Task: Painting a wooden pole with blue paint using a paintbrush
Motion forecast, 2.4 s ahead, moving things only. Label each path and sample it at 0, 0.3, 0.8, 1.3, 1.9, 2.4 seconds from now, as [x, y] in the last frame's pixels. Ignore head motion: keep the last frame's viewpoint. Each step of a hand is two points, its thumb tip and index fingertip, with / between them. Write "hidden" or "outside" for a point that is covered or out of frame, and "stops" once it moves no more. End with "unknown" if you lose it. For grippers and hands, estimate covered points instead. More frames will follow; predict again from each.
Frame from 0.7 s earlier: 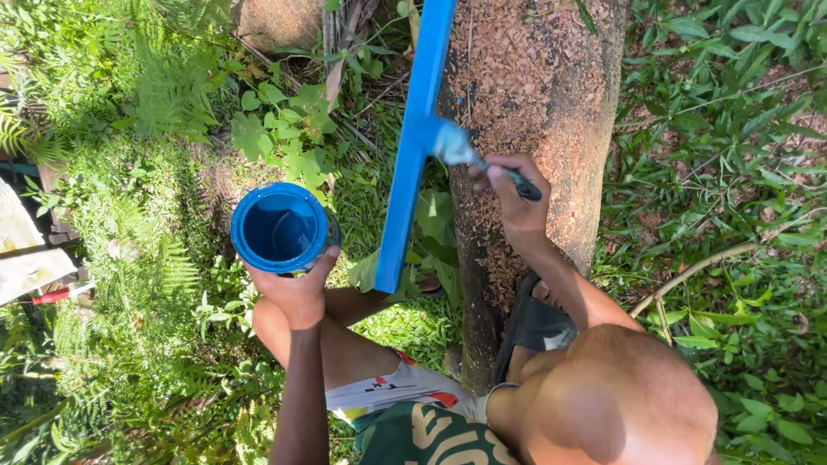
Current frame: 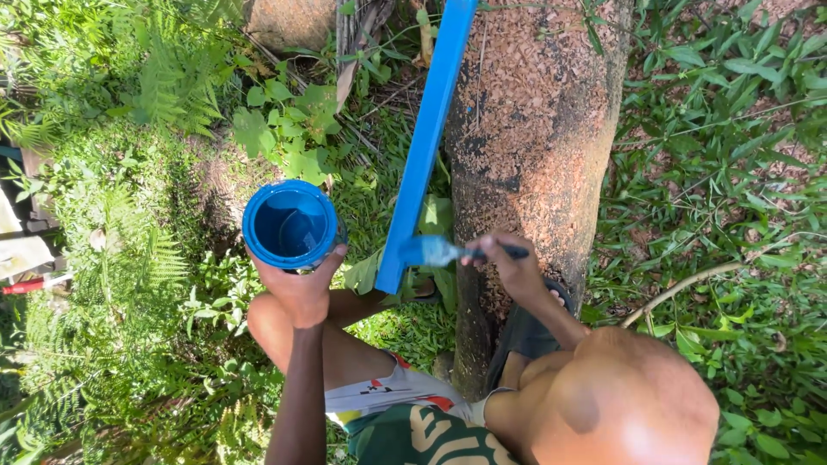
open can of blue paint: [292, 227] [286, 233] [289, 231] [283, 227] [277, 239] [276, 236]
paintbrush with dark handle: [463, 252] [485, 172] [457, 265] [440, 325] [450, 283] [443, 287]
left hand: [341, 248]/[269, 224] [338, 250]/[262, 229] [339, 250]/[265, 225] [335, 246]/[257, 224] [333, 256]/[253, 239] [332, 253]/[253, 237]
right hand: [485, 239]/[470, 252] [512, 186]/[490, 179] [477, 276]/[458, 274] [456, 316]/[448, 329] [469, 267]/[453, 283] [460, 268]/[448, 286]

